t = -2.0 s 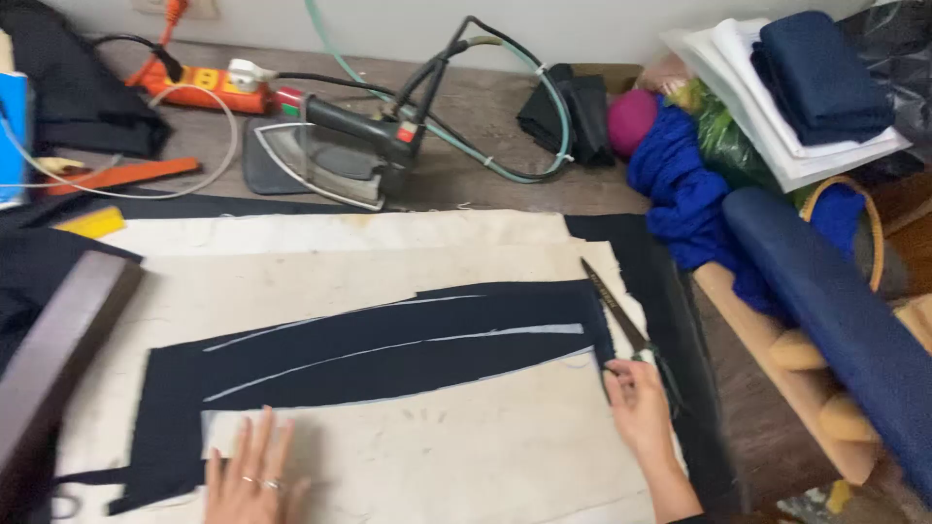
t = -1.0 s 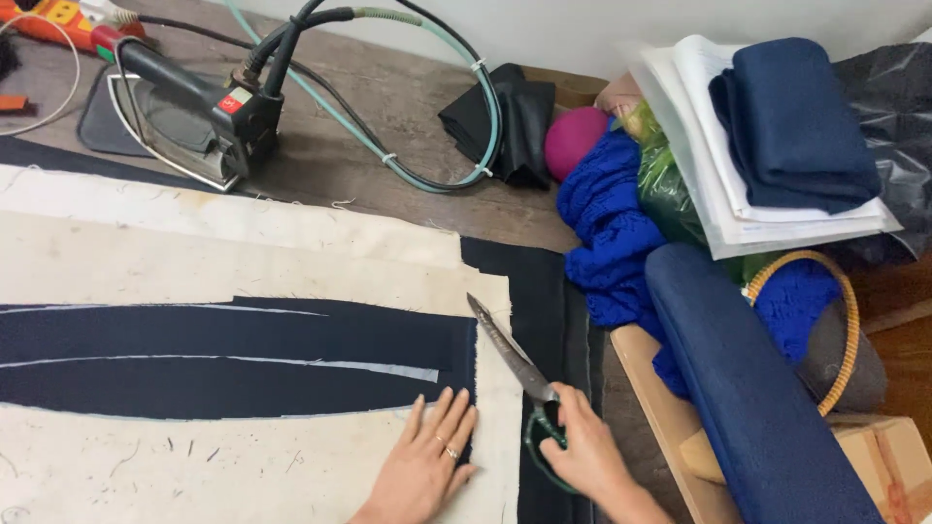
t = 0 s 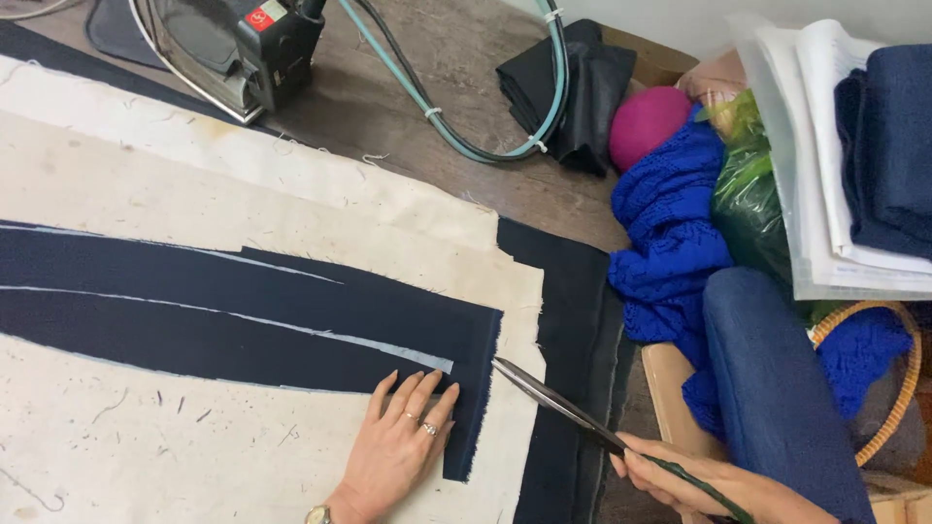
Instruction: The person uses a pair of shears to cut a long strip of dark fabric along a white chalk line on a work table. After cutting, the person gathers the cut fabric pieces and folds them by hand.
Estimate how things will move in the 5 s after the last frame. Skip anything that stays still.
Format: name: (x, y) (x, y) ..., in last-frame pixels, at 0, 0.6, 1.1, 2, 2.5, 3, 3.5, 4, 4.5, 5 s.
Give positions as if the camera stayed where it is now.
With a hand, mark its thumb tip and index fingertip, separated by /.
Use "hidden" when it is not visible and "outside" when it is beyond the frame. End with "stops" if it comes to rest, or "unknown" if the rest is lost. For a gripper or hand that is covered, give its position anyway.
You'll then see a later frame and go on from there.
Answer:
large shears with green handles: (615, 442) (642, 442) (615, 437) (585, 417) (581, 412) (573, 418) (539, 396) (541, 396) (514, 390) (521, 394)
left hand: (452, 416)/(456, 386) (461, 424)/(459, 399) (457, 425)/(458, 400) (459, 424)/(456, 407) (458, 427)/(457, 407) (457, 424)/(457, 409) (452, 424)/(458, 410) (452, 424)/(458, 410) (447, 426)/(458, 412) (423, 410)/(425, 416)
right hand: (675, 469)/(635, 445) (652, 469)/(642, 431) (628, 465)/(615, 428) (591, 441)/(597, 444) (579, 437)/(597, 441) (578, 441)/(593, 446) (545, 417)/(546, 424) (542, 419)/(555, 421) (516, 414)/(536, 417) (525, 416)/(547, 419)

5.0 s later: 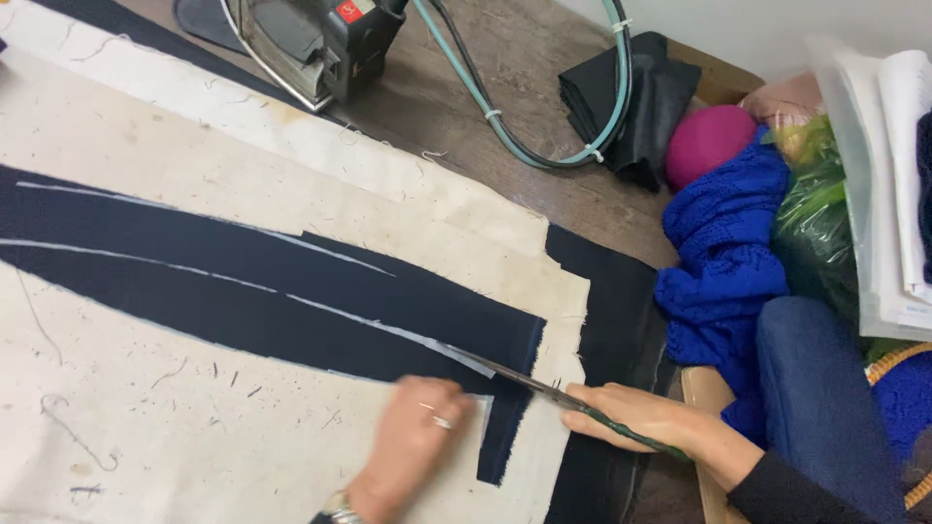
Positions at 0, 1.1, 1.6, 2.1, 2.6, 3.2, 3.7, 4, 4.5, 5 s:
large shears with green handles: (562, 397) (553, 387) (547, 387) (532, 380) (513, 368) (494, 366) (488, 364) (463, 355) (455, 352) (436, 347)
left hand: (465, 404)/(464, 410) (444, 419)/(434, 385) (433, 419)/(438, 390) (430, 417)/(437, 389) (429, 414)/(435, 388) (428, 413)/(433, 389) (434, 418)/(432, 388) (321, 389)/(318, 358) (286, 372)/(288, 346) (282, 373)/(284, 346)
right hand: (563, 420)/(584, 426) (553, 409)/(569, 411) (550, 410)/(555, 418) (523, 397)/(555, 401) (501, 386)/(533, 392) (482, 382)/(516, 389) (478, 380)/(511, 388) (452, 373)/(494, 379) (442, 369)/(472, 373) (427, 365)/(471, 370)

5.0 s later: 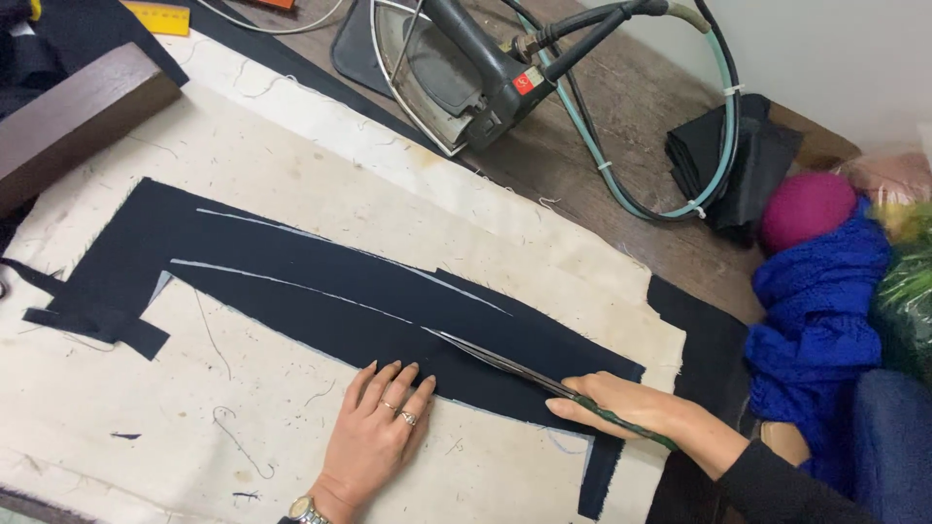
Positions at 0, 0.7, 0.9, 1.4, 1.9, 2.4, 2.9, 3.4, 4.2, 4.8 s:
large shears with green handles: (556, 387) (538, 378) (518, 367) (507, 364) (485, 353) (465, 342) (459, 339) (441, 332) (416, 320) (408, 314)
left hand: (429, 403)/(433, 378) (425, 404)/(428, 378) (427, 402)/(428, 378) (422, 403)/(423, 379) (330, 360)/(330, 336) (329, 360)/(329, 336) (328, 360)/(328, 336) (326, 360)/(323, 336) (260, 338)/(254, 309) (238, 324)/(238, 301)
right hand: (550, 404)/(590, 413) (525, 393)/(564, 402) (507, 384)/(540, 394) (496, 381)/(532, 392) (472, 366)/(519, 373) (454, 356)/(495, 364) (447, 355)/(488, 365) (428, 348)/(474, 347) (406, 340)/(444, 342) (397, 331)/(438, 337)

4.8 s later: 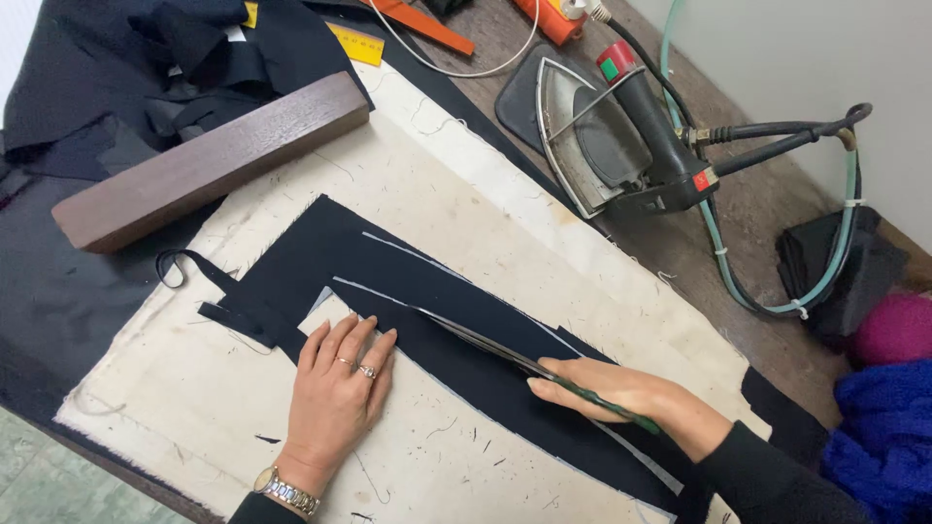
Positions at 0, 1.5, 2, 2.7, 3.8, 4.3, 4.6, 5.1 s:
large shears with green handles: (539, 370) (483, 332) (471, 329) (628, 477) outside outside outside outside
large dark fabric offcut: (422, 344) (422, 344) (422, 344) (434, 351) hidden (494, 371) hidden hidden
left hand: (392, 354)/(394, 332) (396, 356)/(399, 330) (395, 357)/(398, 333) (459, 414)/(473, 396) unknown
right hand: (532, 387)/(563, 397) (467, 347)/(514, 357) (449, 342)/(493, 354) (618, 504)/(632, 511) outside outside outside outside

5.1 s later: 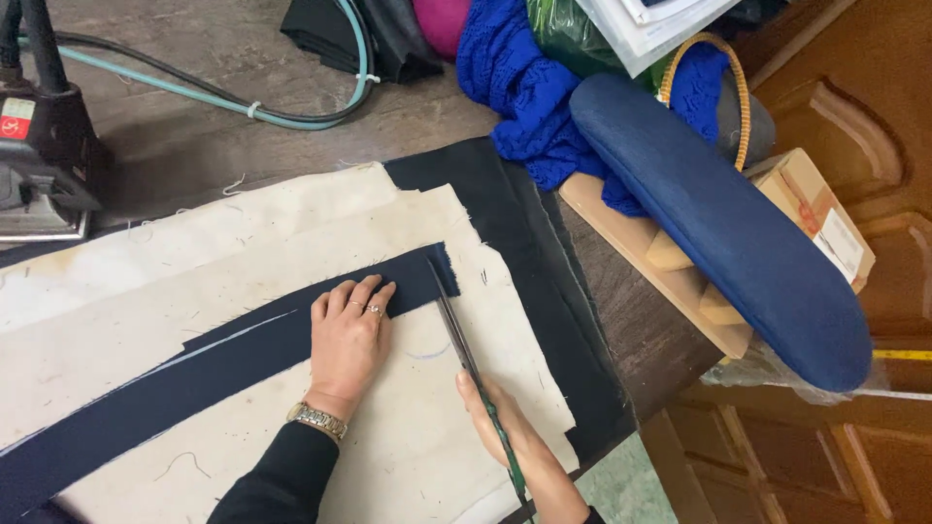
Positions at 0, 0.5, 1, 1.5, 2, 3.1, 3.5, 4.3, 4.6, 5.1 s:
large shears with green handles: (473, 376) (463, 363) (471, 366) (486, 365) (537, 382) (353, 447) outside outside outside outside
left hand: (380, 308)/(391, 286) (377, 310)/(388, 286) (380, 311)/(389, 287) (385, 302)/(392, 281) (449, 277)/(425, 267) outside outside outside outside outside
right hand: (462, 373)/(467, 406) (452, 360)/(464, 367) (458, 362)/(453, 382) (473, 361)/(491, 401) (531, 381)/(529, 421) (348, 468)/(377, 471) outside outside outside outside

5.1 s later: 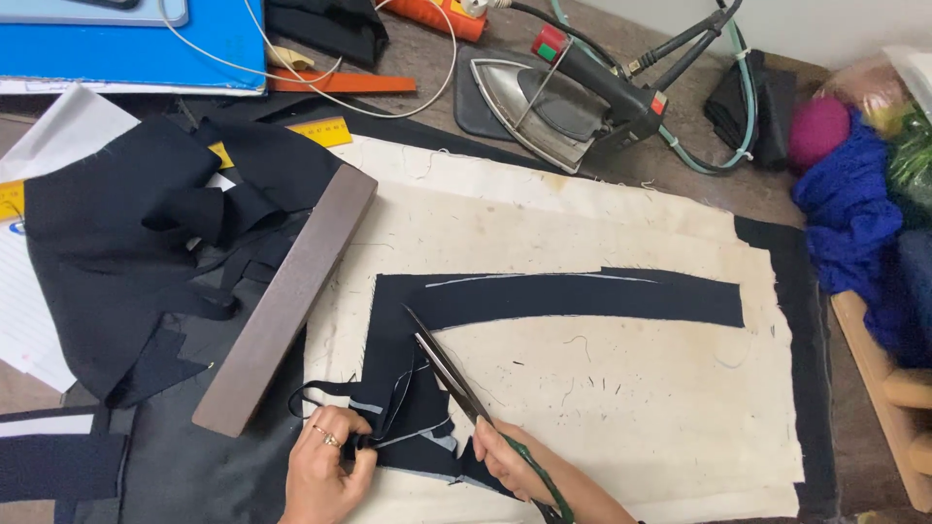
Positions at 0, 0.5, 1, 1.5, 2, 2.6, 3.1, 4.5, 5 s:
large shears with green handles: (481, 416) (476, 426) (426, 434) (370, 434) (363, 415) (365, 415) (368, 404) (513, 444) (531, 448)
large dark fabric offcut: (400, 416) (394, 416) (385, 412) (398, 420) (399, 408) (401, 409) (402, 410) (430, 423) (410, 393)
left hand: (358, 443)/(362, 440) (350, 447)/(356, 441) (321, 436)/(323, 428) (376, 323)/(382, 297) (387, 281)/(374, 287) (386, 280)/(374, 289) (386, 281)/(376, 292) (475, 477)/(450, 412) (392, 416)/(396, 405)
right hand: (473, 419)/(486, 458) (460, 429)/(487, 461) (418, 443)/(407, 494) (372, 419)/(330, 466) (367, 402)/(321, 446) (369, 415)/(319, 453) (371, 401)/(326, 436) (508, 451)/(487, 491) (529, 458)/(502, 489)

